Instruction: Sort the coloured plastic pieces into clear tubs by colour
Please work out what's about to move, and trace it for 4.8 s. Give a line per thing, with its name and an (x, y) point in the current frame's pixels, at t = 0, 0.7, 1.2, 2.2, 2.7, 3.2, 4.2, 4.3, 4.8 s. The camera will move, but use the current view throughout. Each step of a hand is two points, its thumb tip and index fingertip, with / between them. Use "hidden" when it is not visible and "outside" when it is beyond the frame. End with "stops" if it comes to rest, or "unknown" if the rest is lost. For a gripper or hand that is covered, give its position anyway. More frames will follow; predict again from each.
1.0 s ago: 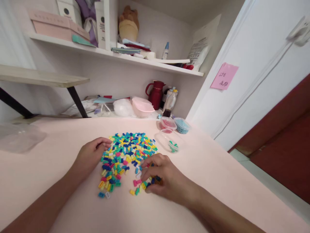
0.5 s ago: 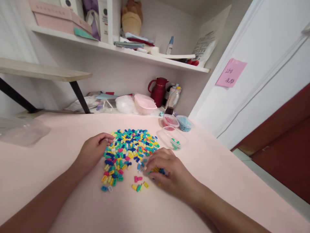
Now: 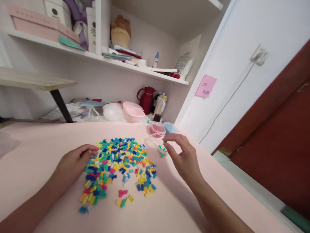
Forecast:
right hand: (167, 144)/(164, 141) (123, 210)/(118, 202) (124, 205)/(122, 206) (143, 171)/(135, 172) (119, 231)/(108, 190) outside/(88, 222) (130, 186)/(118, 187) (129, 187)/(118, 188) (128, 189)/(117, 190)

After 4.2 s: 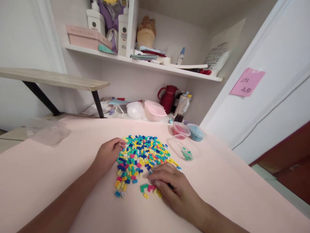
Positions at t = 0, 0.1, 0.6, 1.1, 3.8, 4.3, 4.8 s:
right hand: (158, 181)/(147, 180) (157, 182)/(147, 181) (156, 184)/(146, 182) (154, 191)/(144, 188) (190, 156)/(177, 152) (189, 136)/(185, 137) (185, 143)/(186, 146)

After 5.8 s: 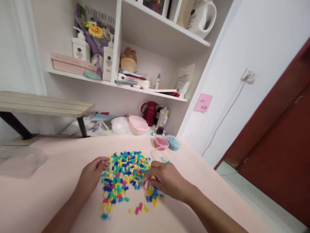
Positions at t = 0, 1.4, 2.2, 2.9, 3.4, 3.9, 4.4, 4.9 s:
green plastic piece: (127, 199) (127, 199) (124, 204) (173, 152) hidden hidden hidden hidden
left hand: (106, 161)/(109, 161) (108, 162)/(111, 162) (107, 163)/(111, 163) (109, 158)/(109, 160) (101, 159)/(102, 156) (109, 163)/(110, 157) outside/(103, 206) (134, 211)/(144, 198)
right hand: (150, 183)/(148, 182) (145, 182)/(142, 184) (126, 201)/(122, 204) (178, 154)/(172, 152) (141, 196)/(134, 181) unknown

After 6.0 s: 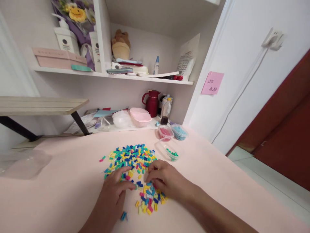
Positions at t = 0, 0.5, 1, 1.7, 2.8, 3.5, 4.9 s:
left hand: (121, 188)/(134, 188) (120, 181)/(129, 179) (116, 177)/(125, 176) (97, 173)/(106, 170) (98, 174)/(106, 171) (98, 174)/(105, 170) (101, 175)/(109, 172)
right hand: (157, 180)/(145, 183) (158, 172)/(150, 169) (158, 180)/(148, 181) (156, 182)/(150, 183) (150, 173)/(144, 172) (147, 174)/(147, 176) (134, 196)/(128, 203)

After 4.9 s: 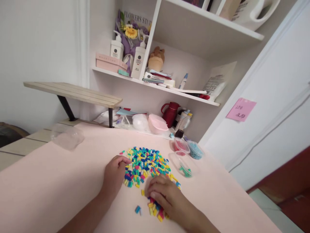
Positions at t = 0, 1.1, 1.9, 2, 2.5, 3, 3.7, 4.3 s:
green plastic piece: hidden (145, 181) (156, 173) (164, 165) (190, 155) hidden hidden hidden
green plastic piece: hidden hidden (152, 183) (152, 183) (152, 183) (152, 183) (152, 184) (195, 154)
right hand: (152, 192)/(145, 197) (151, 183)/(142, 179) (160, 173)/(157, 174) (167, 165)/(166, 166) (190, 158)/(186, 156) (139, 203)/(130, 193) (155, 180)/(147, 172) (201, 154)/(195, 155)

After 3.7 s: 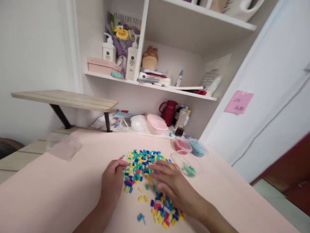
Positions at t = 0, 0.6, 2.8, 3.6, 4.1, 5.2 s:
green plastic piece: (147, 187) (147, 187) (174, 164) hidden hidden hidden
green plastic piece: (154, 188) (196, 152) hidden hidden hidden hidden
right hand: (157, 185)/(148, 176) (202, 152)/(196, 154) (177, 162)/(173, 164) (161, 193)/(156, 190) (170, 179)/(167, 178) (157, 190)/(150, 191)

